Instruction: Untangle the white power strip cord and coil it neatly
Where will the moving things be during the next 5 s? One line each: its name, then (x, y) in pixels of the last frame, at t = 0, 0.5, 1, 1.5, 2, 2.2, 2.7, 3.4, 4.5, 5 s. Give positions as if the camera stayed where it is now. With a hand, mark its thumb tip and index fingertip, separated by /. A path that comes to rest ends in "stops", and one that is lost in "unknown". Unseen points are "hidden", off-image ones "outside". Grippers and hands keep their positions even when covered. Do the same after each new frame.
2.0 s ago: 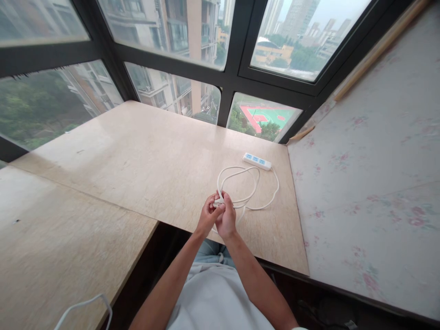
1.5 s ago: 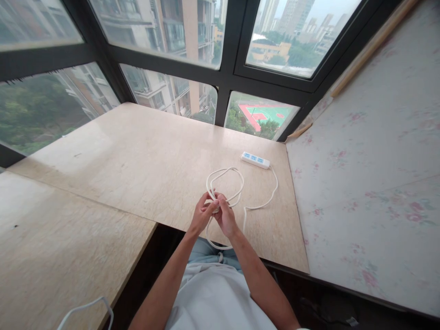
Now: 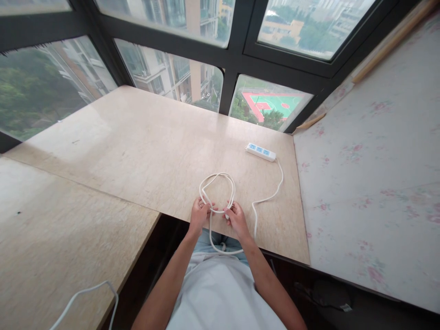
left hand: (210, 203)/(207, 198) (209, 197)/(204, 193) (209, 196)/(200, 190) (206, 194)/(200, 190) (204, 194)/(202, 191) (203, 195)/(203, 191) (203, 192)/(201, 188) (211, 198)/(209, 191) (207, 194)/(204, 194) (193, 188)/(198, 193)
right hand: (225, 208)/(226, 203) (226, 207)/(226, 199) (225, 206)/(227, 198) (240, 200)/(240, 196) (246, 194)/(245, 189) (238, 199)/(236, 196) (227, 207)/(227, 209) (226, 203)/(226, 202) (219, 205)/(218, 205) (229, 230)/(225, 228)

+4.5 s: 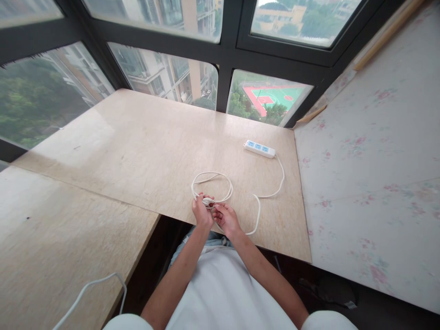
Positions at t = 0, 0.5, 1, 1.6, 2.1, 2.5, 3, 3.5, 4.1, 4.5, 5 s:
white power strip with cord: (231, 188) (229, 189) (223, 191) (224, 203) (212, 205) (220, 196) (235, 188) (239, 190) (234, 189) stops
left hand: (204, 195)/(201, 195) (189, 189)/(194, 194) (183, 187)/(187, 193) (185, 190)/(185, 196) (186, 190)/(183, 195) (199, 180)/(195, 188) (229, 174)/(222, 181) (252, 192)/(241, 193) (255, 165)/(243, 186) (249, 163)/(240, 188) (246, 181)/(242, 188)
right hand: (216, 206)/(215, 205) (225, 230)/(222, 228) (259, 212)/(263, 209) (264, 192)/(262, 191) (265, 173)/(260, 173) (250, 197)/(244, 199) (269, 206)/(269, 197) (248, 202)/(256, 177) (233, 191)/(246, 174) (233, 190)/(232, 181) (241, 187)/(240, 181)

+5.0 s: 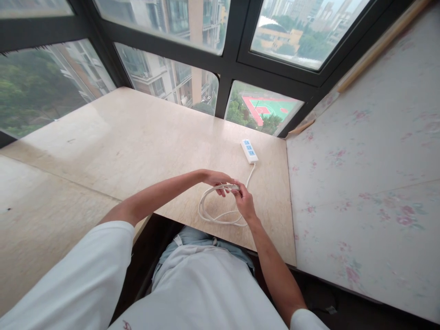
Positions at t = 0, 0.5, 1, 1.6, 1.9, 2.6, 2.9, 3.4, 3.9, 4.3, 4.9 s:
white power strip with cord: (227, 192) (232, 194) (242, 192) (235, 193) (233, 195) (225, 200) (224, 200) (222, 202) (227, 202) (228, 205) (235, 214)
left hand: (238, 183)/(234, 191) (207, 192)/(213, 195) (231, 209)/(228, 201) (210, 192)/(212, 193) (206, 191)/(210, 194) (199, 196)/(201, 199) (197, 199)/(199, 202) (195, 195)/(196, 199) (201, 192)/(202, 197) (205, 194)/(206, 197) (224, 199)/(224, 204)
right hand: (233, 189)/(233, 184) (250, 188)/(249, 186) (266, 195)/(262, 197) (244, 208)/(246, 205) (237, 217)/(240, 212) (236, 202)/(242, 204) (233, 206)/(237, 204) (238, 208)/(243, 205) (245, 206)/(245, 205) (249, 200)/(248, 195) (257, 207)/(258, 200)

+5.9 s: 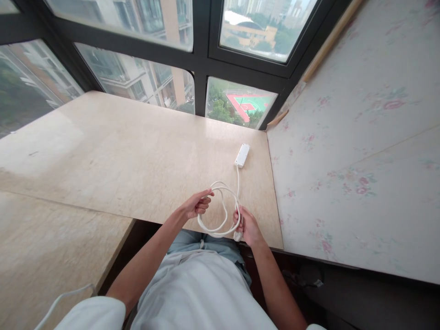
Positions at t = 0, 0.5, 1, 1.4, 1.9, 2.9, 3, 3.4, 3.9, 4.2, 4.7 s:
white power strip with cord: (223, 200) (223, 201) (224, 198) (222, 198) (225, 198) (228, 196) (228, 196) (223, 196) (218, 197) (216, 201) (216, 205)
left hand: (210, 190)/(211, 196) (210, 192)/(208, 198) (208, 194)/(209, 195) (205, 204)/(209, 190) (206, 210)/(207, 212) (207, 215)/(204, 210) (208, 215)/(204, 209) (206, 205)/(199, 201) (199, 203)/(196, 204) (198, 202)/(192, 202) (202, 202)/(199, 198)
right hand: (238, 207)/(236, 213) (231, 211)/(229, 210) (238, 205)/(241, 213) (233, 205)/(232, 217) (238, 207)/(234, 220) (242, 207)/(236, 220) (241, 206)/(235, 220) (233, 208)/(225, 219) (218, 212)/(214, 220) (213, 216)/(212, 229) (226, 204)/(229, 199)

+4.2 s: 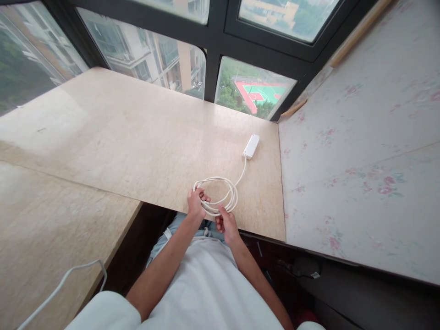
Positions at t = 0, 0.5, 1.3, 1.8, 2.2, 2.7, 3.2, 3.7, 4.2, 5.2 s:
white power strip with cord: (223, 190) (223, 194) (221, 191) (227, 188) (230, 189) (228, 192) (230, 195) (230, 187) (232, 186) (227, 184)
left hand: (205, 189)/(199, 190) (210, 190)/(206, 185) (225, 181)/(227, 176) (241, 172)/(239, 171) (242, 178)/(242, 174) (240, 180)/(237, 176) (245, 182)/(241, 185) (217, 178)/(228, 187) (221, 181)/(225, 189) (213, 188)/(209, 186)
right hand: (220, 204)/(217, 217) (233, 194)/(236, 189) (242, 194)/(235, 185) (237, 191)/(241, 174) unknown

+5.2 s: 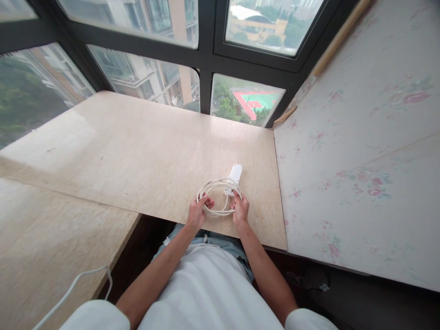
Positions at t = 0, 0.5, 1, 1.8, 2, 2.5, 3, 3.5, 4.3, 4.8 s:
left hand: (209, 197)/(205, 195) (202, 183)/(203, 189) unknown
right hand: (235, 192)/(235, 196) (231, 200)/(235, 196) (228, 184)/(228, 176) (236, 187)/(238, 184) (237, 187)/(240, 186) (235, 191)/(239, 191) (235, 186)/(235, 183) (211, 186)/(209, 175) (221, 185)/(221, 177) (218, 188)/(220, 180)

